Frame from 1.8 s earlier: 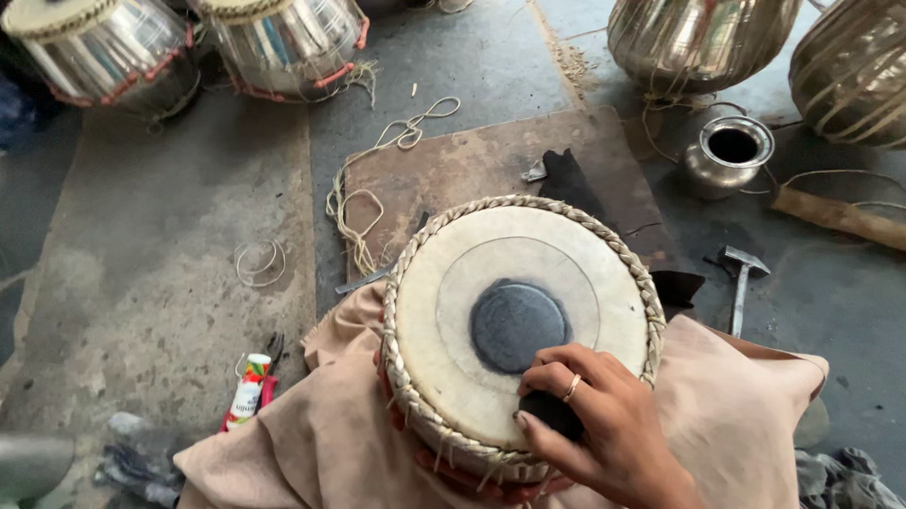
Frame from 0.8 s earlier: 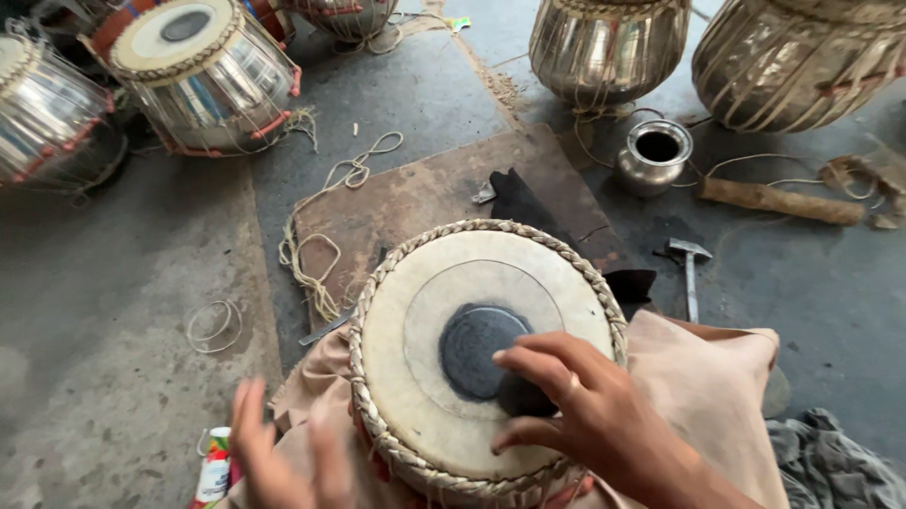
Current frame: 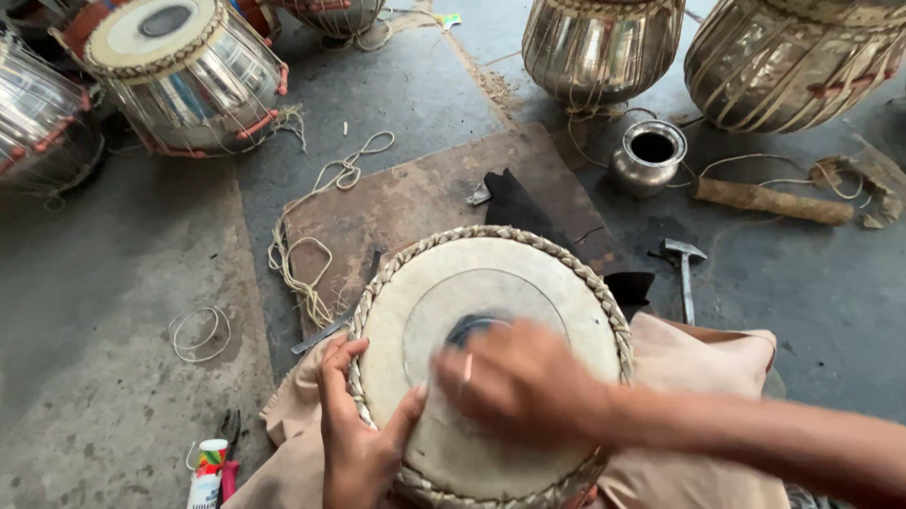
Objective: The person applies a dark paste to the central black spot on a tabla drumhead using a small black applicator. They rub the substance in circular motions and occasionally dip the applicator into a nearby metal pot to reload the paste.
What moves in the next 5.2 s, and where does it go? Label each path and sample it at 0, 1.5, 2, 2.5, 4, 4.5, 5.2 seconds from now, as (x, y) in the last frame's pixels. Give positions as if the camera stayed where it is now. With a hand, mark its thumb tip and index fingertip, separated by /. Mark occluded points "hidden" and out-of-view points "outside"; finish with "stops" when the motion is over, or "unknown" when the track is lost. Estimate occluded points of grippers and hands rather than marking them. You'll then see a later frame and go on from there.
left hand: (421, 391)/(358, 341) (359, 370)/(292, 357) (376, 380)/(303, 353) (430, 389)/(376, 347) (434, 383)/(390, 340) stops
right hand: (452, 374)/(447, 346) (472, 365)/(479, 343) (451, 439)/(458, 413) (452, 383)/(450, 363) (478, 434)/(464, 415) (477, 352)/(470, 338) (484, 380)/(492, 366)

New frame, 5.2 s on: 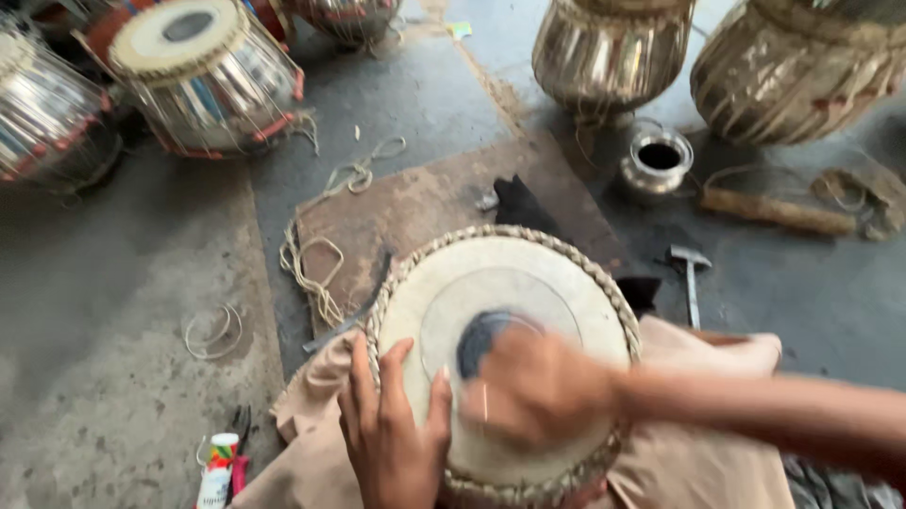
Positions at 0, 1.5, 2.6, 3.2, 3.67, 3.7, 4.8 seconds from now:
tabla drum with cream head, black spot and braided rim: (503, 363) (493, 351) (512, 351) (502, 341) (497, 332) (498, 331) (496, 358)
left hand: (442, 377)/(403, 341) (463, 261)/(471, 239) (570, 273)/(570, 263) (459, 216)/(464, 195) (420, 202)/(426, 179) (427, 211)/(432, 186) (535, 343)/(540, 316)
right hand: (494, 379)/(502, 366) (590, 252)/(571, 244) (602, 251)/(599, 263) (601, 244)/(597, 265) (602, 243)/(602, 268) (602, 243)/(601, 268) (612, 265)/(607, 280)

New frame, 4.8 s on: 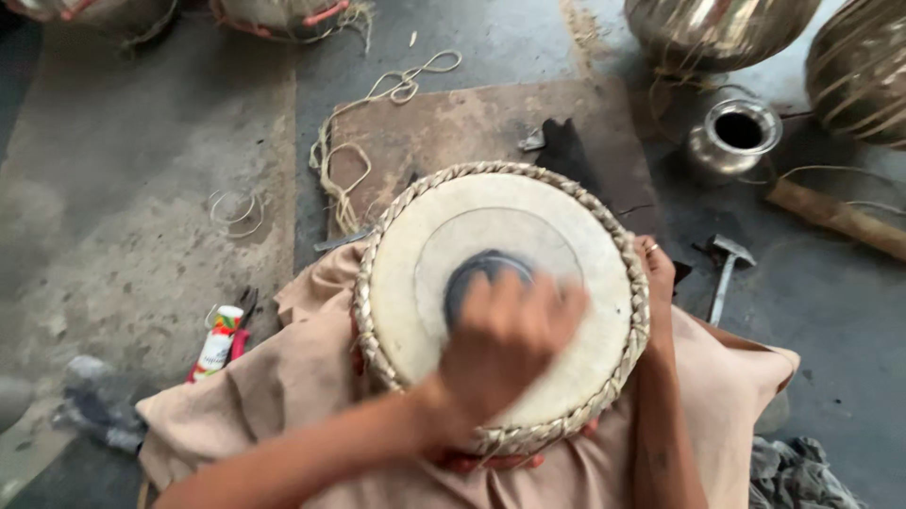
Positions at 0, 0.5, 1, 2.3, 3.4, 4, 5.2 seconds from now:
tabla drum with cream head, black spot and braided rim: (500, 305) (488, 312) (468, 310) (470, 313) (478, 303) stops
left hand: (538, 297)/(550, 271) (535, 329)/(532, 306) (507, 326)/(500, 305) (453, 199)/(436, 202) (472, 226)/(457, 235) (527, 323)/(519, 319) (505, 217)/(483, 228)
right hand: (645, 241)/(635, 256) outside outside (620, 248)/(587, 245) (621, 244)/(593, 241) stops

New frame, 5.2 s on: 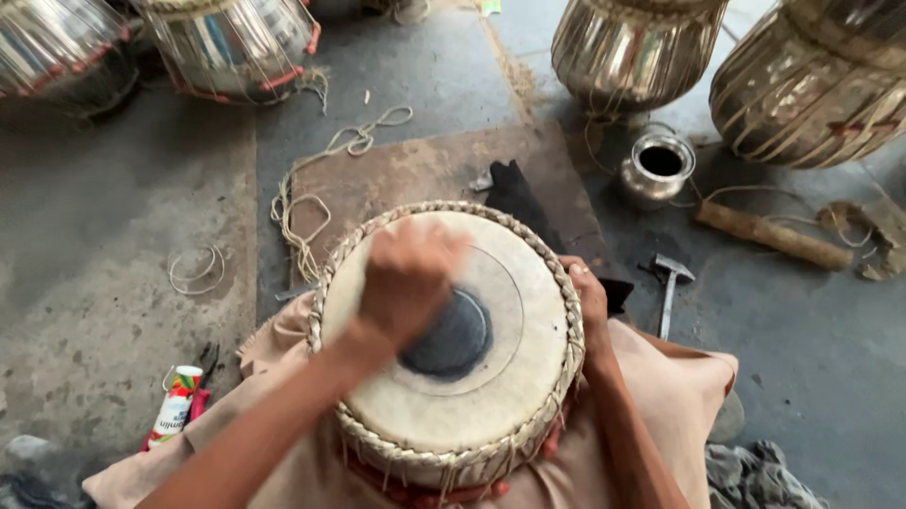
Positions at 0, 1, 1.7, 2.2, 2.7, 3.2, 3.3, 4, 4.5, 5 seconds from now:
left hand: (459, 253)/(440, 264) (415, 233)/(420, 230) (424, 229)/(434, 203) (413, 225)/(411, 200) (419, 215)/(425, 186) (443, 266)/(448, 248) (458, 279)/(462, 278) (435, 240)/(448, 200) (464, 300)/(474, 274) (484, 317)/(486, 304)
right hand: (574, 266)/(549, 267) (571, 270)/(545, 271) (570, 268)/(545, 270) (571, 267)/(548, 270) (572, 269)/(551, 270) (579, 277)/(555, 279) (579, 281)/(556, 282) (589, 295)/(565, 292) stops

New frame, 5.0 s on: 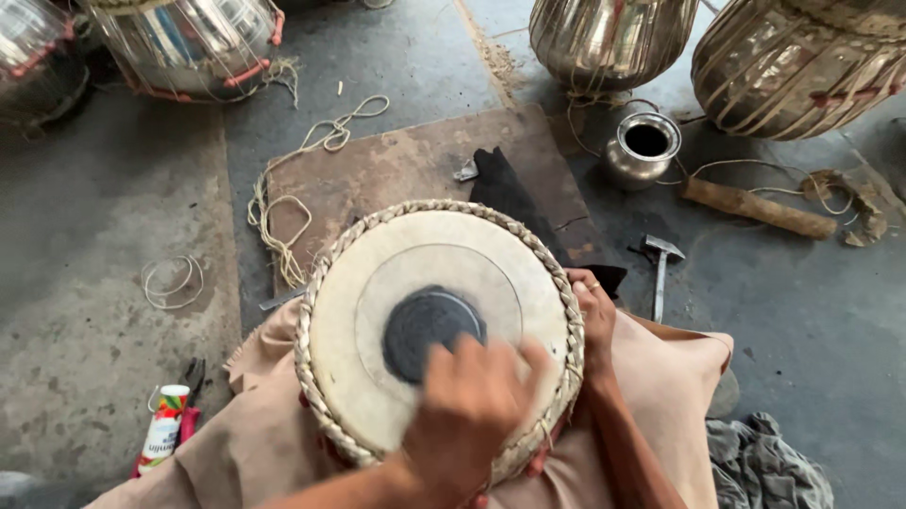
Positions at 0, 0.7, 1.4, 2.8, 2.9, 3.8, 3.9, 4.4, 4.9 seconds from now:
left hand: (479, 313)/(480, 299) (382, 202)/(385, 162) (456, 268)/(466, 245) (402, 227)/(398, 200) (381, 229)/(379, 179) (390, 219)/(386, 210) (406, 235)/(408, 214) (440, 265)/(449, 246) (483, 328)/(481, 337)

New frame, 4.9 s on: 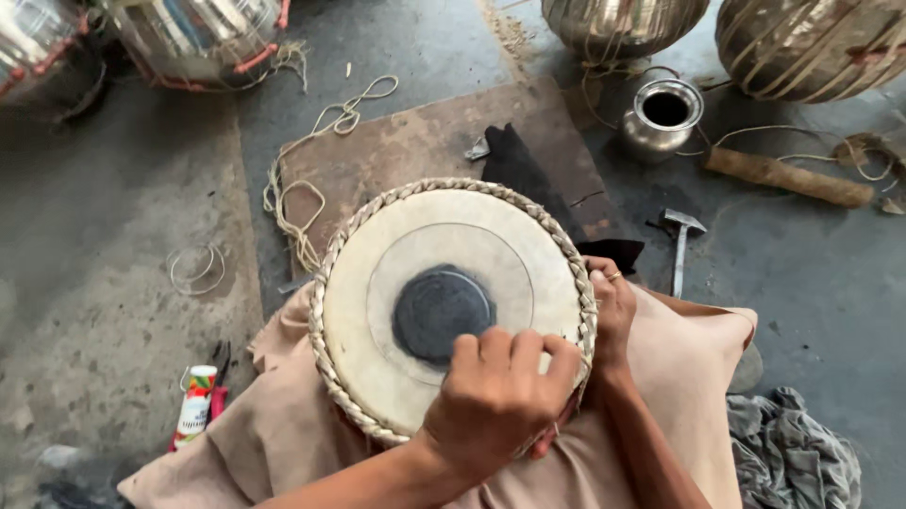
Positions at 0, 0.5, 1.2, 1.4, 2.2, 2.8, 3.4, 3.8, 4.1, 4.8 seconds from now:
left hand: (497, 306)/(494, 315) (497, 307)/(499, 308) (477, 301)/(474, 301) (402, 217)/(399, 217) (506, 319)/(503, 322) (368, 314)/(335, 275) (405, 292)/(359, 249) (402, 288)/(352, 252) (398, 290)/(348, 254) (397, 294)/(348, 262)
right hand: (598, 270)/(577, 266) (589, 274)/(567, 269) (587, 275)/(566, 272) (586, 274)/(566, 271) (590, 267)/(568, 262) (434, 364)/(445, 325) (419, 374)/(427, 347) (412, 380)/(406, 348) (415, 290)/(415, 250) (430, 273)/(414, 245)

